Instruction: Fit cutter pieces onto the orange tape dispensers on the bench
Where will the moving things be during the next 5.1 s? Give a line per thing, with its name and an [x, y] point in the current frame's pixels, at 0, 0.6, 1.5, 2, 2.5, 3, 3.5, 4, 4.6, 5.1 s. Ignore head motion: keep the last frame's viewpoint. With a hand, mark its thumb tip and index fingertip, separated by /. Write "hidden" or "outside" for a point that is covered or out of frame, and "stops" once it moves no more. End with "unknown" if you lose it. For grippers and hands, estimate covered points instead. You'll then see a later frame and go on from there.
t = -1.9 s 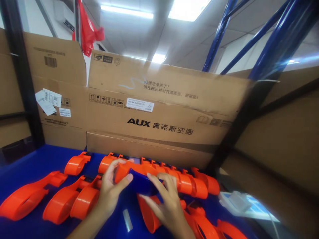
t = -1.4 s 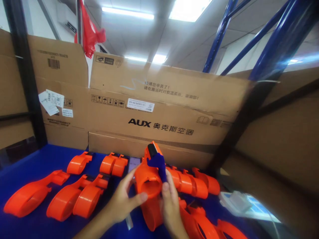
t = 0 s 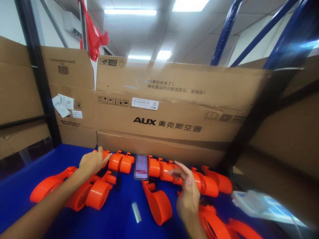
orange tape dispenser: [49, 187] [49, 187] [155, 182] [155, 189] [137, 186] [138, 189] [139, 186] [134, 181] [132, 179] [131, 179]
left hand: [110, 153]/[101, 151] [73, 165]/[70, 156] [153, 192]/[156, 162] [156, 173]/[159, 167] [138, 163]/[139, 176] [139, 165]/[138, 175] [139, 164]/[140, 175] [135, 159]/[136, 173] [132, 157]/[135, 170] [131, 157]/[133, 169]
right hand: [189, 177]/[176, 163] [186, 178]/[170, 165] [168, 173]/[161, 162] [167, 168]/[162, 162] [184, 166]/[173, 172] [168, 176]/[166, 189] [169, 189]/[164, 183] [165, 197]/[161, 195] [166, 186]/[161, 184] [152, 202]/[145, 202]

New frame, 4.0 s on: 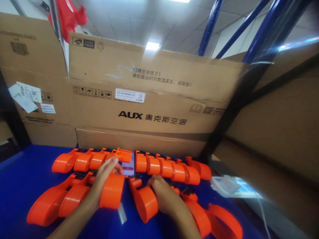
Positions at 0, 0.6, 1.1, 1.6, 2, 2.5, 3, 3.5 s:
orange tape dispenser: [114, 185] [111, 183] [111, 182] [117, 188] [114, 184] [114, 181] [116, 185] [124, 207]
orange tape dispenser: [145, 200] [145, 200] [139, 202] [154, 203] [156, 200] stops
silver cutter blade: [122, 214] [122, 214] [122, 214] [122, 214] [122, 214] [119, 208] [142, 180] [149, 168]
left hand: [119, 157]/[120, 171] [116, 155]/[119, 168] [114, 155]/[117, 167] [121, 159]/[121, 170] [115, 155]/[116, 165] [114, 153]/[115, 164] [117, 156]/[117, 161] [129, 170]/[130, 167]
right hand: [151, 191]/[148, 190] [152, 181]/[147, 179] [137, 200]/[130, 201] [151, 184]/[144, 183] [132, 201]/[123, 195] [121, 211]/[121, 208] [138, 178]/[137, 182] [147, 167]/[144, 168]

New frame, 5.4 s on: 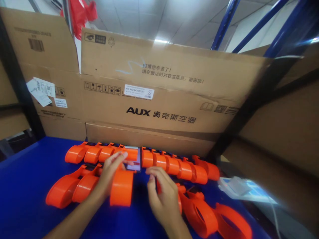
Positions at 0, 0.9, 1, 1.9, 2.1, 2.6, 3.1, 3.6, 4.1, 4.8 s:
orange tape dispenser: [123, 182] hidden hidden [134, 199] [134, 200] [127, 188] [128, 191] [127, 193] [130, 196] [132, 200]
silver cutter blade: hidden hidden hidden [142, 158] [139, 159] [129, 150] [132, 153] [134, 155] [135, 156] [137, 159]
black plastic cutter piece: hidden hidden hidden [143, 163] [140, 164] [129, 155] [132, 157] [134, 159] [135, 161] [136, 163]
blue plastic side piece: hidden hidden hidden hidden hidden hidden hidden [144, 176] [153, 166] [151, 168]
right hand: [151, 175]/[144, 173] [110, 193]/[108, 184] [116, 187]/[112, 177] [148, 168]/[146, 159] [144, 169]/[141, 160] [145, 182]/[137, 171] [146, 189]/[137, 185] [149, 171]/[142, 174] [154, 165]/[156, 160] [148, 167]/[149, 165]

